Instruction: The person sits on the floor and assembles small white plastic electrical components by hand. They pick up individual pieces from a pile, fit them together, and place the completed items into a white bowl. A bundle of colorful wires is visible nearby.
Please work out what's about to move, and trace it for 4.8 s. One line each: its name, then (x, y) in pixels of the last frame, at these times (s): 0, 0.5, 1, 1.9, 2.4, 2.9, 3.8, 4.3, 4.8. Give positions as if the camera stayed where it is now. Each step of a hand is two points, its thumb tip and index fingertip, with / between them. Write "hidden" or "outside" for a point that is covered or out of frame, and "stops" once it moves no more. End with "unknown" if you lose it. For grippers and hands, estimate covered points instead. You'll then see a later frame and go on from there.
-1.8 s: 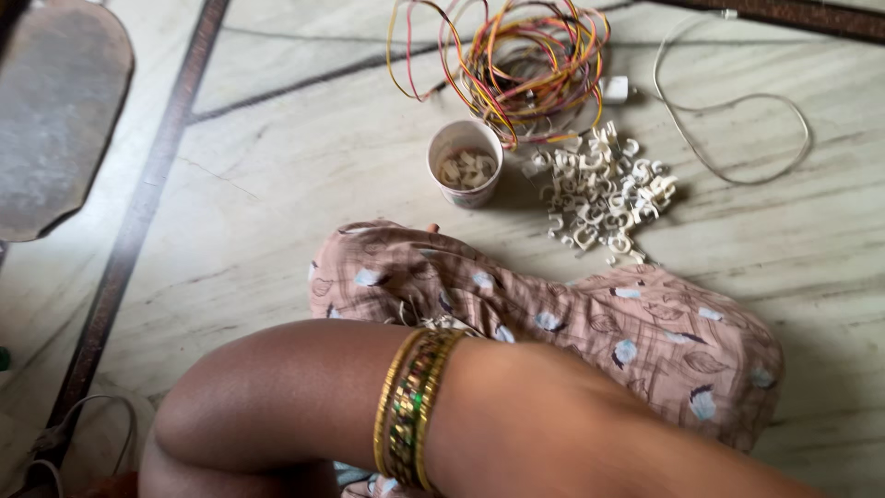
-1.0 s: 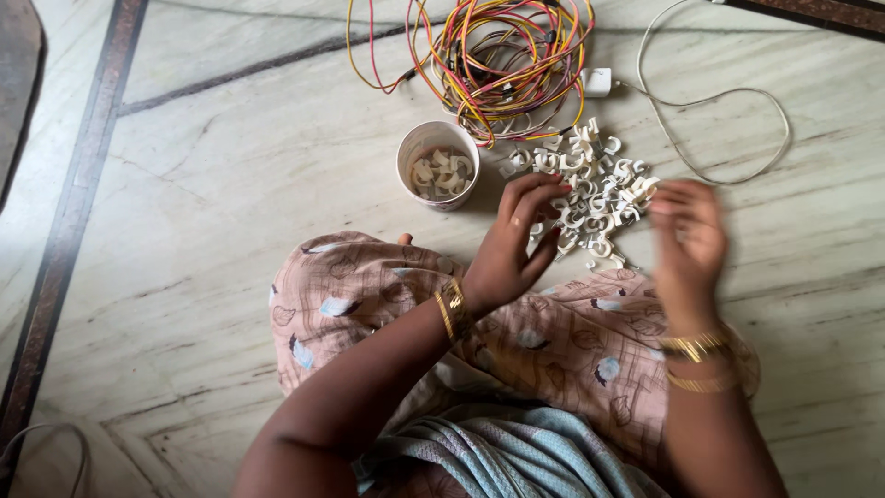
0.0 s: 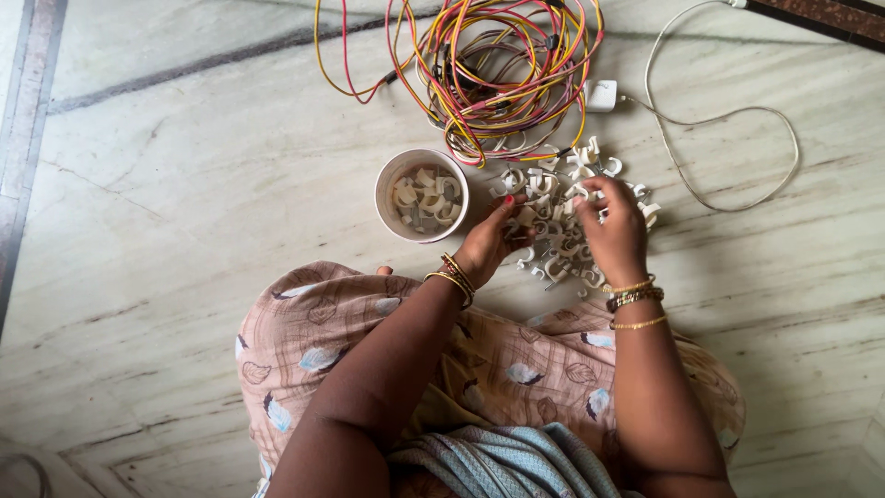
white cable clip: hidden hidden (570, 179) (546, 208) (543, 212) (533, 217) stops
left hand: (509, 205)/(526, 200) (520, 220)/(517, 185) (515, 219)/(507, 182) (506, 205)/(518, 190) (497, 206)/(516, 187) (499, 199)/(521, 186) (511, 205)/(518, 178) stops
right hand: (575, 205)/(583, 189) (580, 195)/(579, 181) (579, 194)/(575, 177) (549, 205)/(548, 197) (545, 208)/(546, 200) (535, 214)/(536, 206) stops

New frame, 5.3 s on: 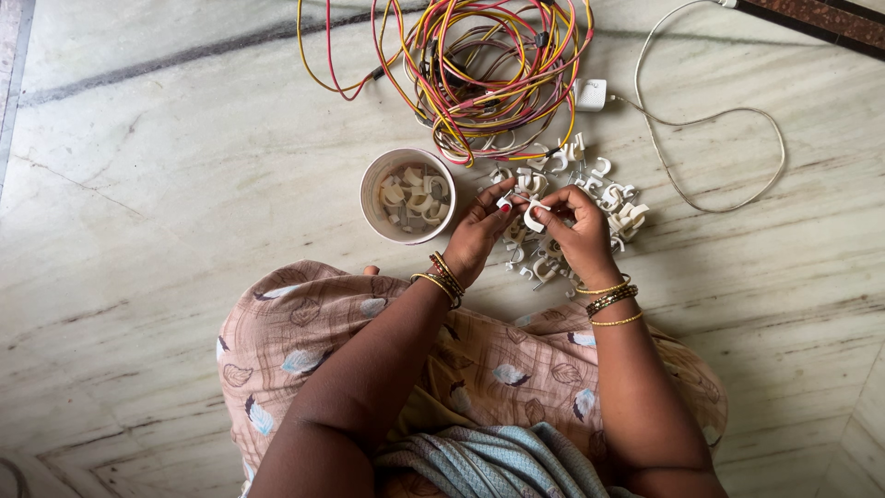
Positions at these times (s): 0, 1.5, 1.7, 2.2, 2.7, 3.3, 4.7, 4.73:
small white cable clip: (503, 203) (503, 214) (510, 223) hidden hidden hidden hidden hidden
white cable clip: (534, 216) (520, 233) (506, 238) hidden hidden hidden hidden hidden
left hand: (507, 210)/(514, 182) (499, 217)/(510, 198) (499, 216)/(514, 203) (471, 200)/(472, 183) (463, 206)/(464, 182) (490, 238)/(496, 233) (514, 205)/(511, 189) (514, 205)/(512, 188)
right hand: (536, 212)/(543, 208) (525, 229)/(528, 218) (539, 212)/(542, 205) (508, 246)/(515, 234) (547, 208)/(546, 209) (565, 202)/(561, 193) (556, 200)/(558, 179) (556, 199)/(561, 176)

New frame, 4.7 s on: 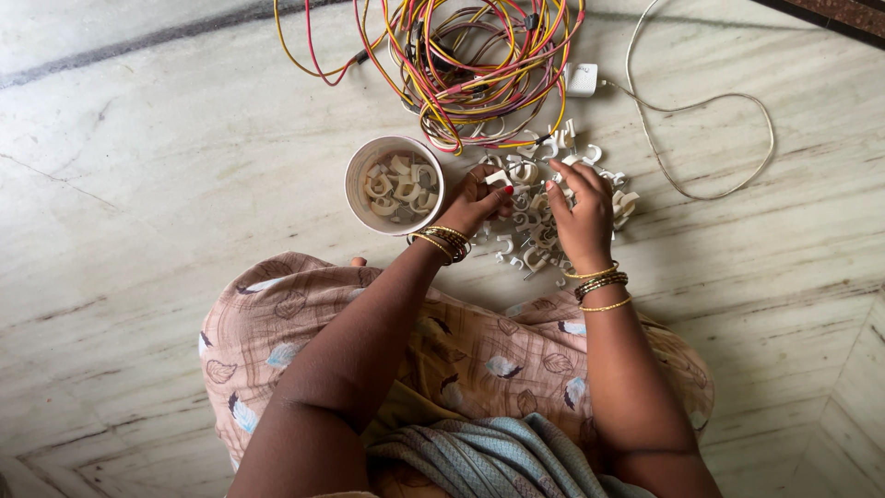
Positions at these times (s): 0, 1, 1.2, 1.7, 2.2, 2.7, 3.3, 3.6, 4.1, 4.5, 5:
white cable clip: (499, 178) (513, 192) (514, 192) (502, 180) (511, 177) (509, 165) (514, 166) stops
left hand: (506, 191)/(503, 174) (515, 213)/(530, 177) (517, 212)/(531, 176) (509, 196)/(510, 173) (505, 191)/(510, 166) (497, 180)/(491, 171) (501, 181)/(495, 172) (501, 181)/(494, 172) (503, 182)/(499, 169) (506, 185)/(513, 157) (506, 185)/(517, 167)
right hand: (549, 184)/(554, 161) (548, 180)/(554, 169) (548, 180)/(554, 169) (541, 193)/(542, 167) (535, 192)/(538, 168) (538, 194)/(545, 170) (535, 197)/(546, 171) (535, 197)/(545, 170) (533, 197)/(544, 171) (527, 198)/(545, 167) (523, 200)/(546, 169)

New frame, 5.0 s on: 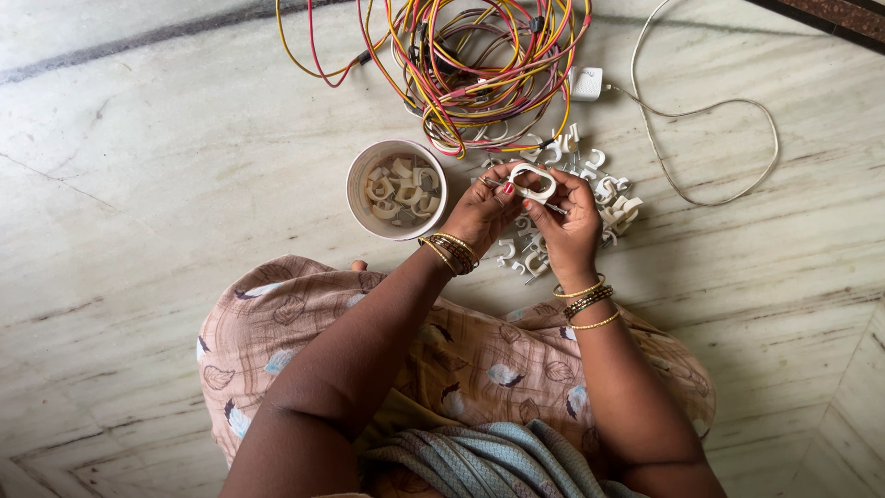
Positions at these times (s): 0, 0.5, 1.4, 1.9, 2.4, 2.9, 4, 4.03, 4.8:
white cable clip: (542, 190) (543, 184) (536, 203) (537, 205) (535, 207) (534, 207) hidden hidden hidden
left hand: (511, 187)/(522, 169) (508, 185)/(516, 166) (516, 190)/(527, 177) (515, 190)/(529, 181) (515, 191)/(527, 182) (514, 193)/(526, 182) (407, 178)/(408, 175) (399, 179)/(400, 177) (506, 225)/(516, 205)
right hand: (528, 204)/(551, 172) (547, 197)/(542, 187) (558, 191)/(531, 197) (557, 192)/(529, 195) (553, 194)/(529, 199) (551, 192)/(529, 202) (505, 226)/(494, 204) (504, 227)/(494, 203) (536, 205)/(532, 198)

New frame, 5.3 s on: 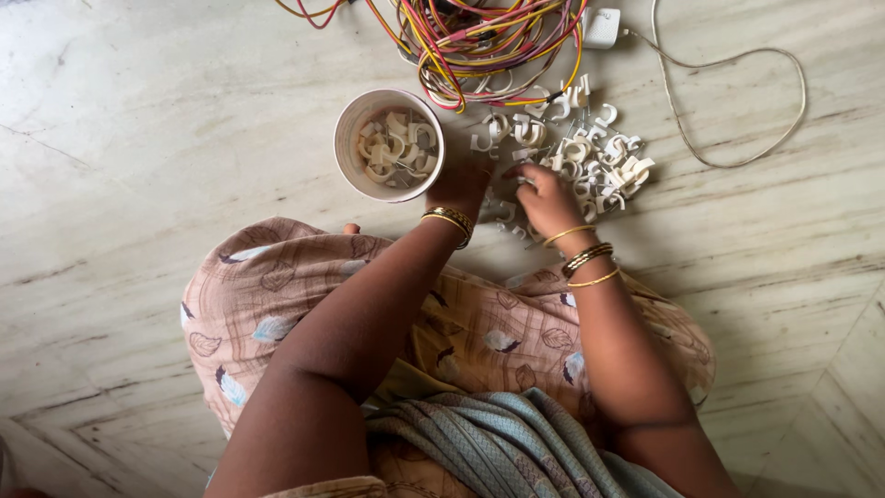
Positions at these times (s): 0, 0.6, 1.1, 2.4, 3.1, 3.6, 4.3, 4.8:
small white cable clip: hidden hidden (527, 164) (541, 157) stops
left hand: (476, 186)/(486, 171) (478, 171)/(475, 177) (482, 186)/(486, 183) (524, 177)/(530, 156) (529, 158)/(530, 155) (526, 155)/(533, 147) stops
right hand: (521, 184)/(517, 170) (509, 186)/(516, 179) (519, 172)/(523, 159) (547, 163)/(543, 147) (546, 161)/(549, 147) (553, 154)/(553, 151) stops

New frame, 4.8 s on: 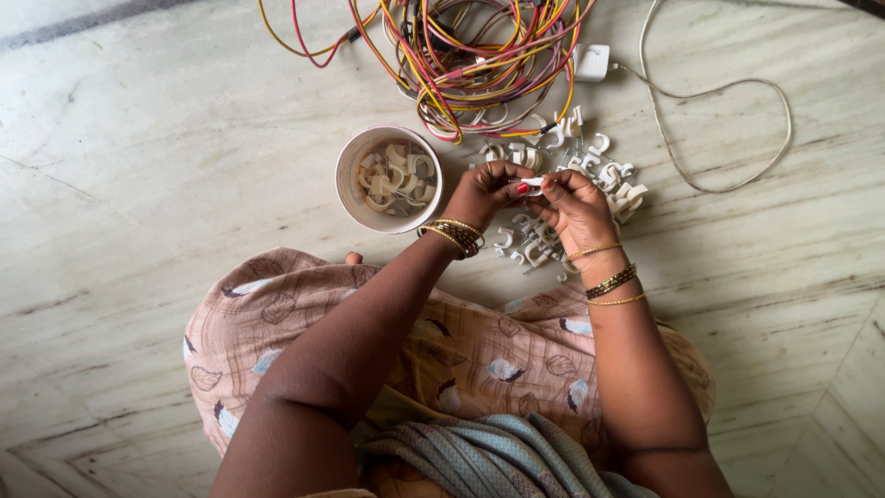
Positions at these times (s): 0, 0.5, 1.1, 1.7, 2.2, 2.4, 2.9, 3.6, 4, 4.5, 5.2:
small white cable clip: (535, 183) (537, 182) (532, 160) hidden hidden hidden hidden hidden hidden hidden hidden
small white cable clip: (530, 190) (530, 190) (528, 166) hidden hidden hidden hidden hidden hidden hidden hidden
white cable clip: hidden hidden hidden hidden (575, 163) (564, 200) (569, 187) (552, 193) (561, 182) (560, 184) (552, 192)
white cable clip: hidden hidden hidden hidden hidden (534, 164) (517, 156) (536, 175) (530, 166) (534, 175) (530, 178)
left hand: (524, 186)/(530, 177) (523, 185)/(529, 177) (520, 168)/(521, 169) (435, 170)/(424, 162) (536, 204)/(527, 172) (533, 184)/(530, 152) (511, 165)/(519, 151) (531, 186)/(549, 160) (520, 175)/(530, 154) (527, 176)/(535, 156) (536, 185)/(536, 167)
right hand: (551, 182)/(550, 182) (552, 181)/(551, 180) (550, 178)/(554, 165) (558, 159)/(571, 120) (560, 168)/(570, 149) (553, 212)/(553, 193) (588, 185)/(575, 166) (569, 187)/(554, 168) (573, 197)/(566, 179) (553, 208)/(582, 160) (545, 211)/(568, 173)

